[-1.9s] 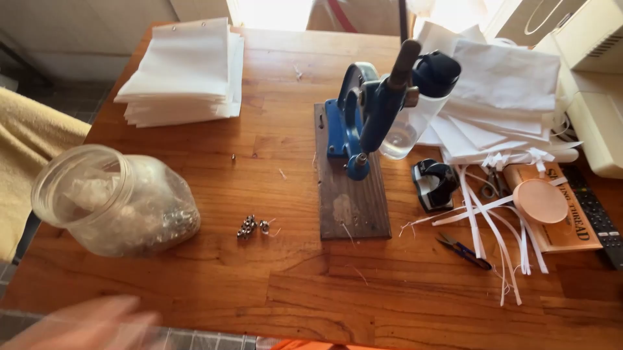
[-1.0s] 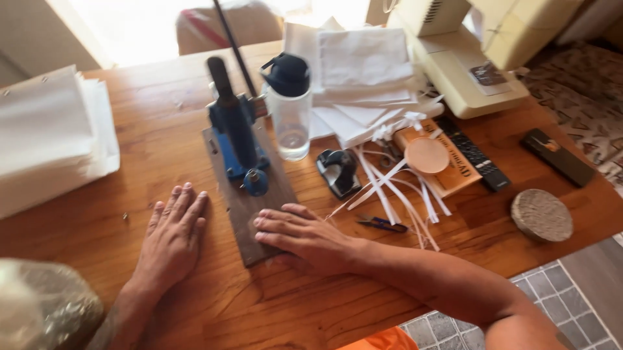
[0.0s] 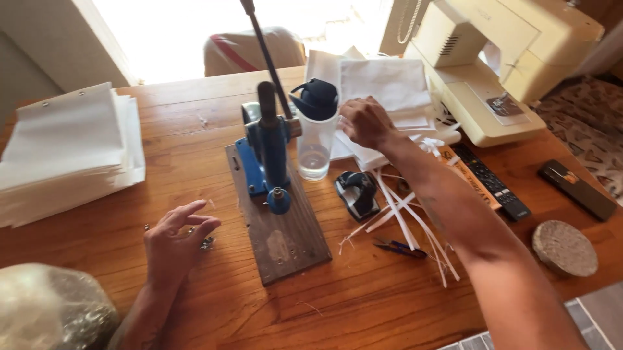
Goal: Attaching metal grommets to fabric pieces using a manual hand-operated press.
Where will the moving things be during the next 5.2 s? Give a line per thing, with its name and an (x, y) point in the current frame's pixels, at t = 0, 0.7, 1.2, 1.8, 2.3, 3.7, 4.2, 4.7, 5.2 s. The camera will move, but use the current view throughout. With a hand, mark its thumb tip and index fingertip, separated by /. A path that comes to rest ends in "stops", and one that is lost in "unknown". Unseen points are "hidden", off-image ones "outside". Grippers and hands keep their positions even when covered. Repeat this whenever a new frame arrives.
white fabric piece: (385, 86) (394, 86) (401, 61) (451, 163) (331, 276) (308, 275) (301, 291) (310, 332) outside
clear water bottle with dark lid: (315, 129) (315, 129) (315, 129) (315, 129) (315, 129) hidden (258, 81) hidden hidden
left hand: (214, 220)/(205, 205) (198, 218)/(198, 204) (303, 283)/(302, 238) (286, 278)/(294, 246) (263, 252)/(249, 211) (262, 257)/(251, 246) (257, 261)/(245, 245) (250, 246)/(252, 252) (257, 261)/(252, 257)
right hand: (343, 124)/(341, 114) (333, 126)/(337, 122) (472, 11)/(470, 16) (565, 121)/(550, 135) (391, 207)/(392, 202) unknown

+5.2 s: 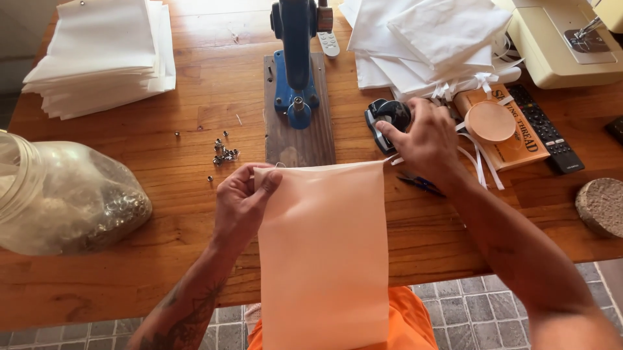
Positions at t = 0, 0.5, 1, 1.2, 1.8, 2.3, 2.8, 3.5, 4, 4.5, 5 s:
white fabric piece: (324, 258) (295, 284) (347, 305) (365, 297) (323, 247) (318, 246) (316, 244) (315, 242) (318, 249) (316, 243) (318, 254)
black hole punch: (388, 123) (339, 189) (328, 199) (328, 199) (301, 161) (304, 161) (303, 159) (302, 157) (304, 166) (301, 155) (303, 157)
left hand: (279, 174)/(275, 171) (241, 273)/(252, 253) (282, 345)/(283, 328) (320, 342)/(335, 324) (291, 197)/(281, 195) (290, 193)/(285, 184) (274, 181)/(280, 158) (276, 173)/(281, 161) (277, 187)/(276, 180) (279, 178)/(274, 171) (276, 205)/(272, 189)
right hand: (380, 124)/(409, 109) (348, 199)/(342, 177) (408, 231)/(372, 216) (413, 263)/(403, 256) (307, 177)/(300, 133) (331, 188)/(331, 192) (333, 178)/(327, 151) (327, 166)/(320, 151) (340, 184)/(334, 170) (325, 168)/(333, 158) (351, 195)/(356, 196)

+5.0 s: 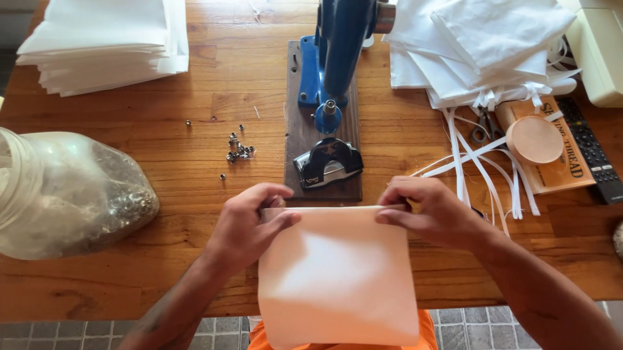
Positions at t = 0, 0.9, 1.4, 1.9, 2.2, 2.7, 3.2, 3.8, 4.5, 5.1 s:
white fabric piece: (338, 275) (367, 322) outside outside outside outside (369, 330) (359, 309) (345, 325) (336, 309)
left hand: (295, 216)/(292, 197) (270, 294)/(272, 284) (355, 246)/(356, 233) (413, 324)/(408, 283) (413, 323)/(408, 304) (387, 297)/(365, 287) (367, 287)/(347, 289) (358, 270)/(338, 274) (339, 288)/(321, 292) (351, 286)/(327, 271)
right hand: (379, 213)/(384, 215) (484, 280)/(471, 266) (447, 261)/(428, 258) (424, 342)/(413, 305) (430, 326)/(426, 257) outside (463, 291)/(486, 283) (444, 269)/(453, 232) (436, 297)/(459, 300) (427, 265)/(450, 275)

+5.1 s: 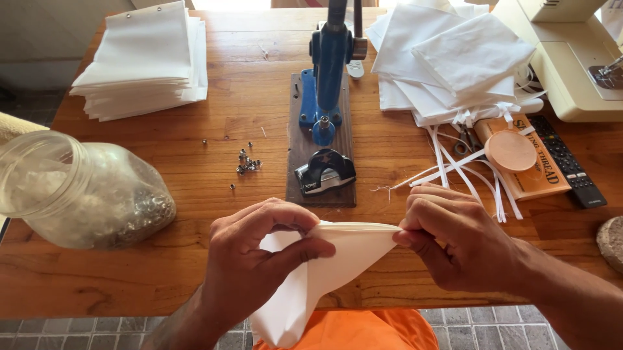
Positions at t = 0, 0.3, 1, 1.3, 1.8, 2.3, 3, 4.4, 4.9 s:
white fabric piece: (321, 267) (321, 261) (321, 253) (321, 252) (321, 254) (320, 258) (320, 263) (319, 256) (360, 300)
left hand: (333, 245)/(313, 233) (340, 272)/(312, 242) (325, 221)/(321, 220) (328, 217)/(322, 222) (327, 221)/(309, 230) (324, 224)/(329, 208) (320, 220)/(316, 219) (307, 280)/(283, 233) (293, 261)/(288, 243)
right hand: (396, 231)/(417, 241) (399, 225)/(417, 234) (399, 217)/(418, 226) (393, 214)/(422, 225) (394, 220)/(417, 229) (399, 231)/(423, 240) (401, 232)/(416, 240) (411, 265)/(416, 269) (427, 250)/(441, 242)

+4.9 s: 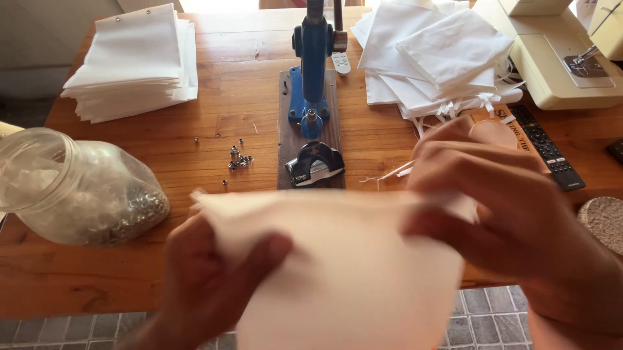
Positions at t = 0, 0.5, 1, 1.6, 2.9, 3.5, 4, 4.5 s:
white fabric piece: (346, 272) (323, 258) (323, 254) (323, 255) (321, 248) (321, 244) stops
black hole punch: (314, 164) (314, 164) (311, 156) (309, 154) (308, 149) (312, 147) stops
left hand: (282, 242)/(278, 228) (292, 188)/(285, 170) (298, 194)/(298, 201) (295, 198)/(298, 203) (282, 164)/(273, 173) (282, 167)/(288, 156) (285, 161)/(293, 159) (285, 159)/(294, 159)
right hand: (403, 218)/(418, 212) (337, 184)/(339, 183) (329, 177)/(333, 138) (324, 165)/(332, 139) (342, 170)/(337, 157) (341, 166)/(336, 154) (344, 164)/(338, 156) (348, 163)/(343, 157)

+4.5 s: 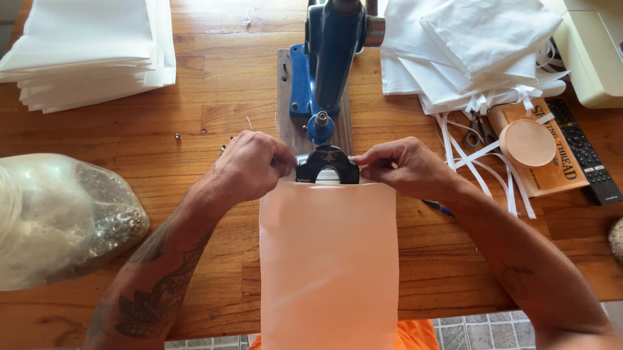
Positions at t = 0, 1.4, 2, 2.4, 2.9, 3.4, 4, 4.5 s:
left hand: (286, 170)/(296, 169) (314, 165)/(315, 165) (292, 177)/(303, 162) (294, 178)/(304, 162) (302, 158)/(305, 163) (315, 163)/(294, 155) (324, 181)/(306, 171) (329, 211)/(321, 204)
right hand: (360, 175)/(354, 168) (339, 164)/(346, 157) (347, 167)/(343, 156) (349, 180)/(342, 157) (339, 165)/(341, 157) (337, 159)/(342, 156) (339, 165)/(345, 151) (335, 167)/(344, 164)

